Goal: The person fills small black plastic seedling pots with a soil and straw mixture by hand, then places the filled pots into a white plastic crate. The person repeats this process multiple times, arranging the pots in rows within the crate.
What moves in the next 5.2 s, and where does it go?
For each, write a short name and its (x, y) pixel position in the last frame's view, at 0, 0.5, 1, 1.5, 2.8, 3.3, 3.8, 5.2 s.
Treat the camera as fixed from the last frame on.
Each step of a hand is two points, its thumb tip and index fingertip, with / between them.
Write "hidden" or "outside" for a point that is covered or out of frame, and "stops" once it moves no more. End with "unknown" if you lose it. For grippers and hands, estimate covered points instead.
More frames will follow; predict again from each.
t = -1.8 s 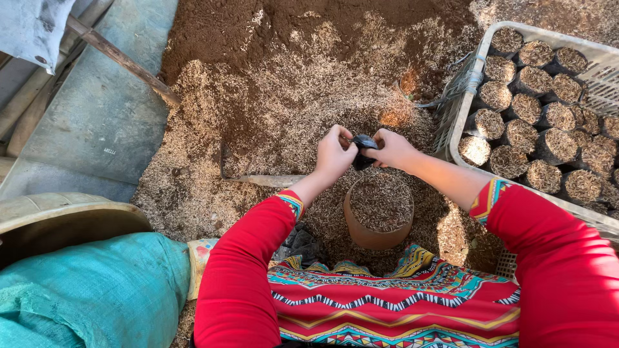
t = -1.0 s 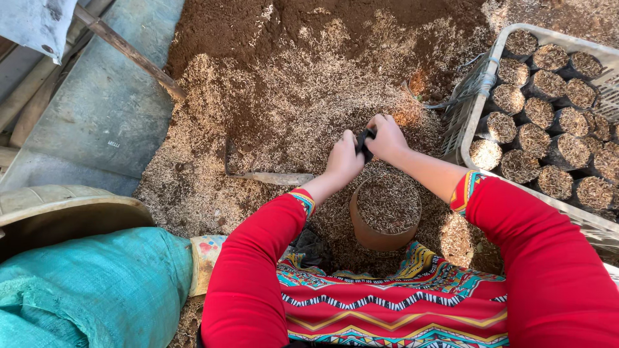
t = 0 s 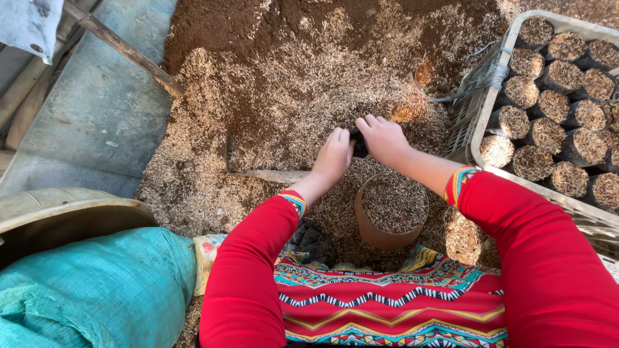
small black plastic seedling pot: (359, 144) (331, 145) (319, 139) (352, 157) (357, 158) (356, 154) (343, 152) (343, 156)
left hand: (354, 143)/(348, 138) (323, 152)/(325, 150) (310, 140)/(313, 134) (341, 162)/(349, 146) (341, 157)/(347, 152) (347, 161)/(350, 141) (344, 157)/(339, 138) (341, 163)/(340, 147)
right hand: (367, 136)/(363, 126) (359, 133)/(362, 134) (330, 177)/(317, 163) (374, 132)/(385, 108) (379, 153)/(382, 128) (377, 156)/(375, 152) (362, 164)/(346, 154) (356, 166)/(349, 159)

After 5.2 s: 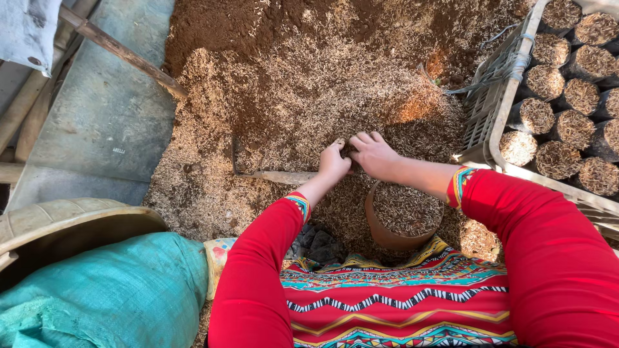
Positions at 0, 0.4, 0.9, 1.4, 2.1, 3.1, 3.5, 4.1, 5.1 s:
small black plastic seedling pot: (349, 153) (354, 154) (351, 153) (350, 156) (357, 166) (351, 159) (399, 168) (398, 193) (412, 192)
left hand: (347, 160)/(345, 143) (343, 158)/(343, 144) (345, 159)/(350, 136) (345, 162)/(345, 139) (350, 164)/(357, 171) (344, 146)/(336, 159) (388, 162)/(380, 179) (392, 181)/(386, 198) (402, 188)/(394, 184)
right hand: (362, 164)/(355, 156) (372, 176)/(368, 146) (354, 153)/(355, 144) (365, 151)/(354, 151) (366, 163)/(366, 159) (358, 151)/(362, 154) (411, 158)/(413, 161) (407, 203)/(401, 190) (415, 189)/(406, 180)

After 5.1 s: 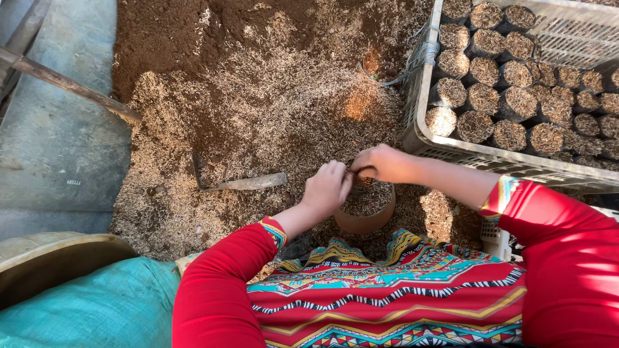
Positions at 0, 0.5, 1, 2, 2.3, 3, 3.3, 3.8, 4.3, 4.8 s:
small black plastic seedling pot: (360, 180) (356, 181) (362, 177) (361, 181) (355, 180) (352, 190) (355, 186) (354, 189) (354, 193) (355, 196)
left hand: (350, 177)/(343, 176) (351, 203)/(353, 197) (356, 190)/(355, 179) (345, 177)/(340, 187) (340, 178)/(341, 186) (344, 181)/(343, 192) (346, 183)/(344, 195) (344, 182)/(344, 193) (346, 183)/(347, 198) (348, 182)/(349, 198)
right hand: (362, 177)/(353, 169) (362, 195)/(362, 190) (403, 167)/(392, 158) (373, 159)/(368, 148) (359, 176)/(346, 159) (367, 197)/(358, 194) (359, 183)/(350, 173) (361, 191)/(352, 184) (366, 196)/(354, 186) (368, 201)/(354, 195)

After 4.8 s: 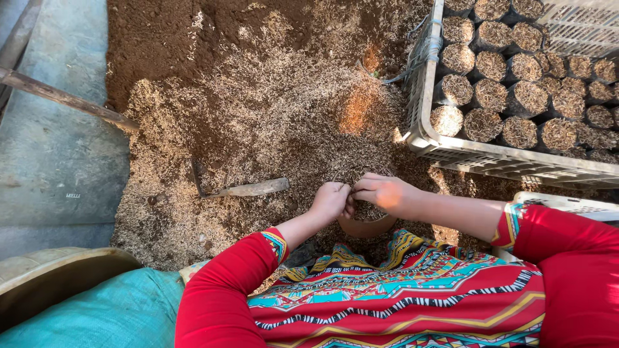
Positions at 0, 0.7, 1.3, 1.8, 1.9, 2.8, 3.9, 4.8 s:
small black plastic seedling pot: (358, 198) (356, 196) (357, 184) (360, 183) (370, 177) (547, 79) hidden hidden
left hand: (350, 184)/(352, 201) (348, 184)/(348, 197) (349, 174)/(332, 171) (353, 166)/(352, 167) (353, 163)/(354, 155) (356, 165)/(351, 172) (261, 216)/(255, 210) (293, 219)/(292, 212)
right hand: (372, 204)/(357, 198) (370, 194)/(357, 188) (366, 174)/(363, 160) (362, 174)/(365, 174) (378, 165)/(378, 167) (558, 82)/(568, 95) unknown

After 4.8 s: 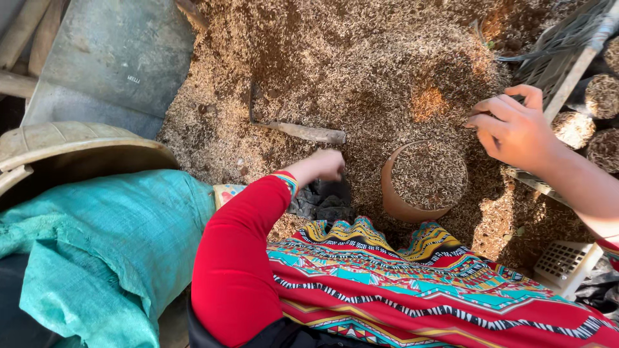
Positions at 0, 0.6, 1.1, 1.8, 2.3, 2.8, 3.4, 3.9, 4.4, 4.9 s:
small black plastic seedling pot: (333, 187) (399, 139) (405, 126) (404, 120) (402, 118) (391, 134) (355, 117) (358, 123) (384, 130) (383, 127)
left hand: (340, 179)/(340, 172) (387, 130)/(385, 122) (389, 133)/(386, 116) (388, 120)/(382, 121) (390, 123)/(377, 112) (374, 140)/(386, 129) (345, 119)/(350, 106) (350, 119)/(355, 114) (372, 133)/(378, 119) (382, 137)/(381, 126)
right hand: (479, 124)/(473, 126) (407, 133)/(406, 125) (414, 120)/(412, 122) (417, 116)/(421, 116) (418, 122)/(416, 108) (397, 133)/(397, 126) (378, 169)/(364, 163) (374, 131)/(360, 110) (421, 135)/(417, 118) (382, 113)/(387, 95)

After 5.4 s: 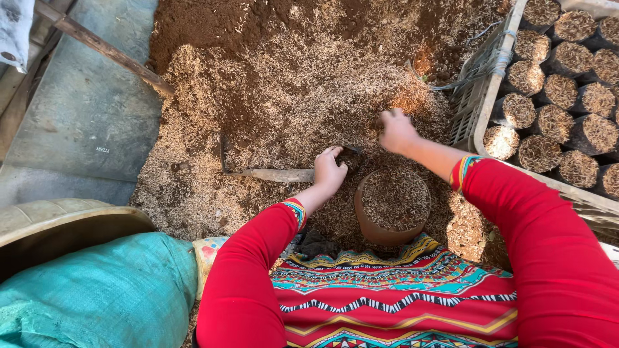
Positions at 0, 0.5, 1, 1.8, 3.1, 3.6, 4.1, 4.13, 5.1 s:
small black plastic seedling pot: (349, 159) (351, 162) (345, 157) (351, 165) (346, 166) (354, 167) (346, 165) (346, 166) (351, 176)
left hand: (343, 164)/(342, 149) (342, 168)/(346, 154) (351, 164)/(348, 156) (341, 164)/(343, 159) (335, 169)/(341, 154) (354, 179)/(349, 169) (342, 167)/(332, 171) (341, 166)/(333, 171) (341, 173)/(348, 189)
right hand: (382, 138)/(377, 125) (371, 160)/(373, 144) (344, 154)/(345, 135) (390, 141)/(393, 123) (360, 170)/(350, 165) (365, 177)/(364, 152) (361, 169)/(355, 157) (360, 170)/(352, 156) (354, 172)/(351, 162)

